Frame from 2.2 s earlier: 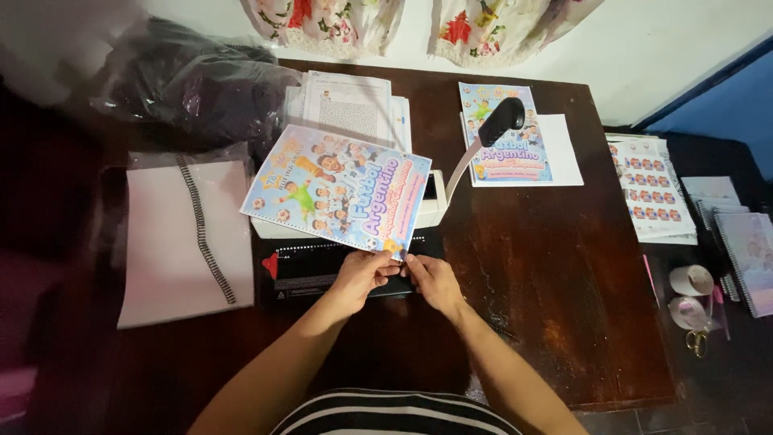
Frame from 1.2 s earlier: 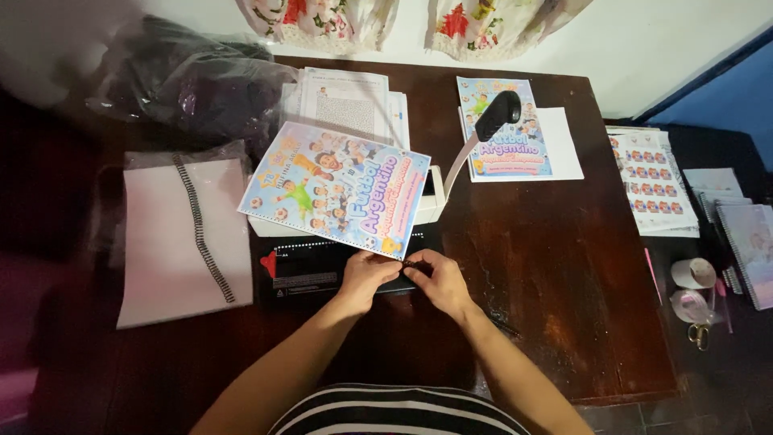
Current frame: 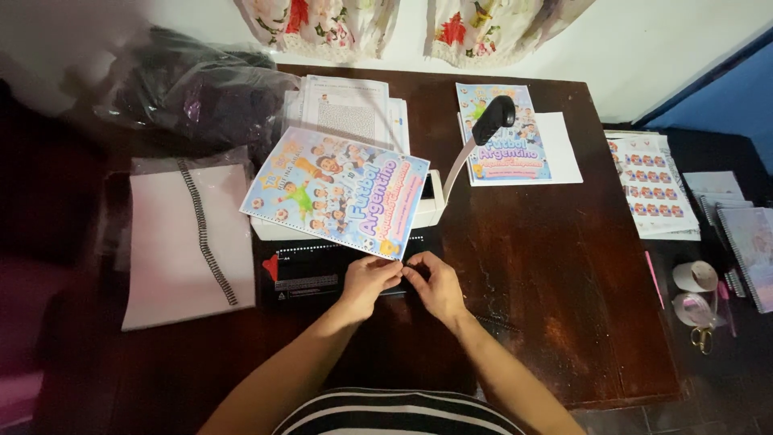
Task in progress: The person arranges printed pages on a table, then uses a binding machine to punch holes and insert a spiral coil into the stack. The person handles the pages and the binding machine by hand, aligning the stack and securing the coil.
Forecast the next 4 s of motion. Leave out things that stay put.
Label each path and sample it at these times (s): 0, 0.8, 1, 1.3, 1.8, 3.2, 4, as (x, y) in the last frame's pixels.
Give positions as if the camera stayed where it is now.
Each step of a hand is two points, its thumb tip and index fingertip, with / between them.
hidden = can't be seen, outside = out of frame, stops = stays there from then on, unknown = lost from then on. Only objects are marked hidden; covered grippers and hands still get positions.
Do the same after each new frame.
right hand: (406, 271)/(411, 263) (405, 270)/(406, 272) (408, 265)/(407, 271) (408, 274)/(411, 268) (409, 270)/(411, 267) (399, 275)/(400, 273) (402, 270)/(403, 278)

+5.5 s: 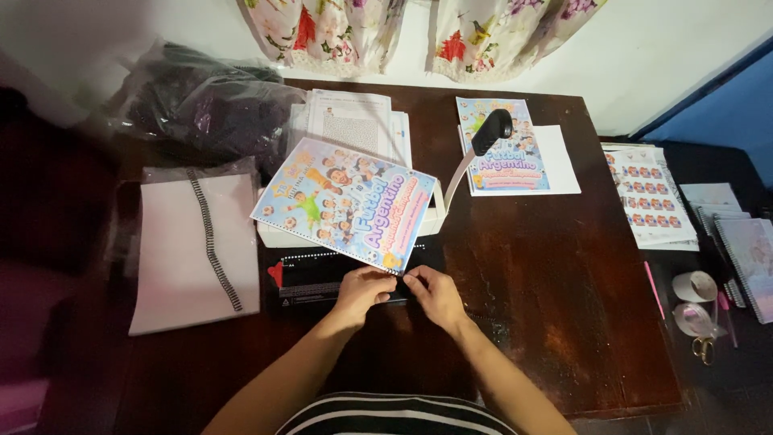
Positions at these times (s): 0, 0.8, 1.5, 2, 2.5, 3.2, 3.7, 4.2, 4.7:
left hand: (393, 280)/(392, 275) (392, 272)/(389, 271) (390, 271)/(389, 272) (388, 272)/(388, 272) (388, 270)/(388, 269) (385, 269)/(384, 269) (383, 264)/(382, 271) (384, 268)/(383, 269) (381, 261)/(379, 275)
right hand: (407, 279)/(408, 277) (404, 283)/(410, 276) (406, 286)/(415, 275) (407, 287)/(416, 277) (409, 291)/(419, 280) (409, 289)/(418, 277) (418, 280)/(419, 289) (410, 291)/(421, 280) (418, 282)/(424, 294)

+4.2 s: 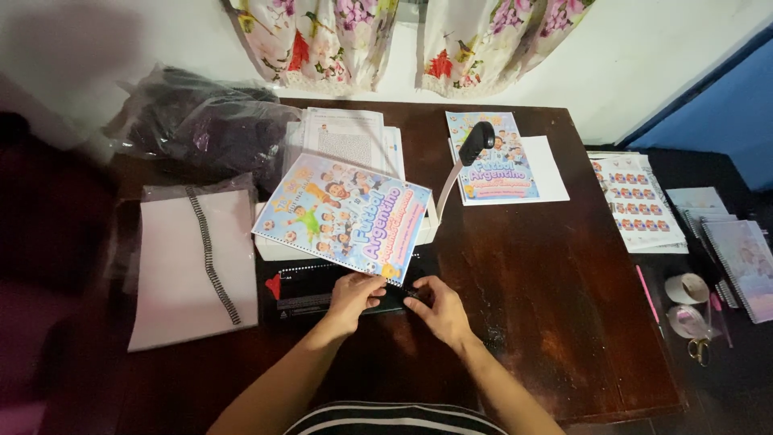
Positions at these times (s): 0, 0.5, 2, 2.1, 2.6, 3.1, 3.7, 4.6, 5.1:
black spiral binding coil: (432, 304) (431, 303) (408, 289) (409, 289) (414, 290) (419, 291) (424, 291) (418, 291) (414, 292)
left hand: (382, 278)/(381, 279) (379, 271)/(377, 285) (364, 268)/(362, 277) (364, 271)/(363, 270) (371, 271)/(371, 277) (371, 270)/(371, 282) (382, 278)/(381, 276) (378, 274)/(378, 276) (375, 271)/(374, 281)
right hand: (407, 300)/(418, 289) (415, 290)/(422, 303) (411, 289)/(418, 292) (409, 298)/(420, 289) (418, 290)/(423, 294) (419, 293)/(427, 301) (421, 298)/(428, 289) (422, 296)/(427, 290) (422, 295)/(425, 297)

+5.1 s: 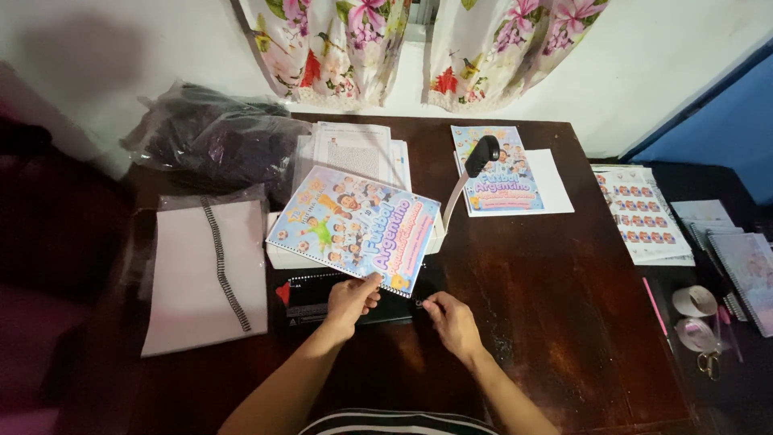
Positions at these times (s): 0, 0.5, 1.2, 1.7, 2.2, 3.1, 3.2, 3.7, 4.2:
right hand: (424, 303)/(428, 305) (426, 302)/(429, 300) (429, 300)/(436, 293) (427, 299)/(432, 294) (430, 301)/(436, 290) stops

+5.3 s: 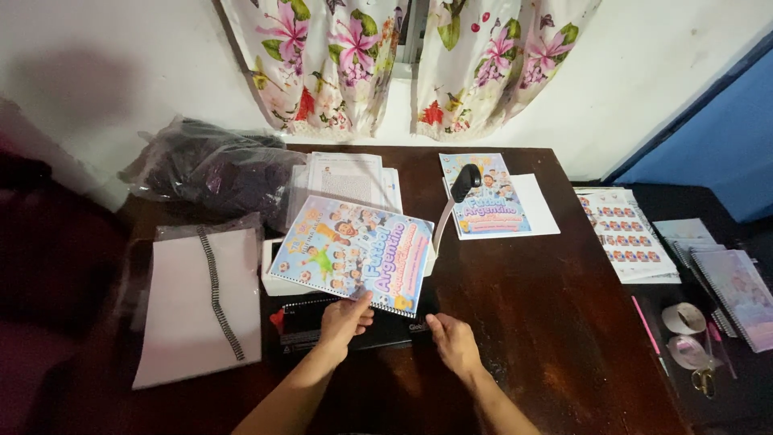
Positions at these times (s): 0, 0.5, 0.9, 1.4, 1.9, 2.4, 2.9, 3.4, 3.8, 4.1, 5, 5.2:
black spiral binding coil: (407, 315) (406, 315) (404, 317) (401, 316) (403, 315) (403, 314) (399, 304) (400, 303) (400, 304) (395, 308) stops
right hand: (428, 319)/(434, 331) (425, 321)/(428, 327) (426, 323)/(429, 323) (422, 329)/(429, 321) (425, 324)/(430, 321) (422, 328)/(432, 319) (419, 322)/(428, 311) (418, 318)/(427, 311) (424, 309)/(423, 322) (419, 319)/(428, 303) (421, 306)/(423, 319) (417, 313)/(422, 316)

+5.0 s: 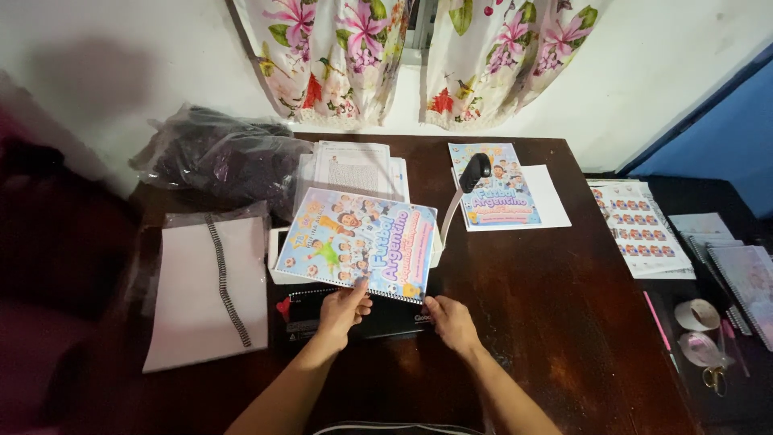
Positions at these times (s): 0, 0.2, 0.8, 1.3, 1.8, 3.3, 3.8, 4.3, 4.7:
black spiral binding coil: (397, 297) (396, 296) (395, 297) (393, 297) (391, 300) (387, 299) (385, 298) stops
left hand: (365, 285)/(366, 297) (365, 294)/(366, 292) (360, 292)/(361, 293) (359, 293)/(361, 293) (361, 290)/(360, 296) (355, 294)/(357, 292) stops

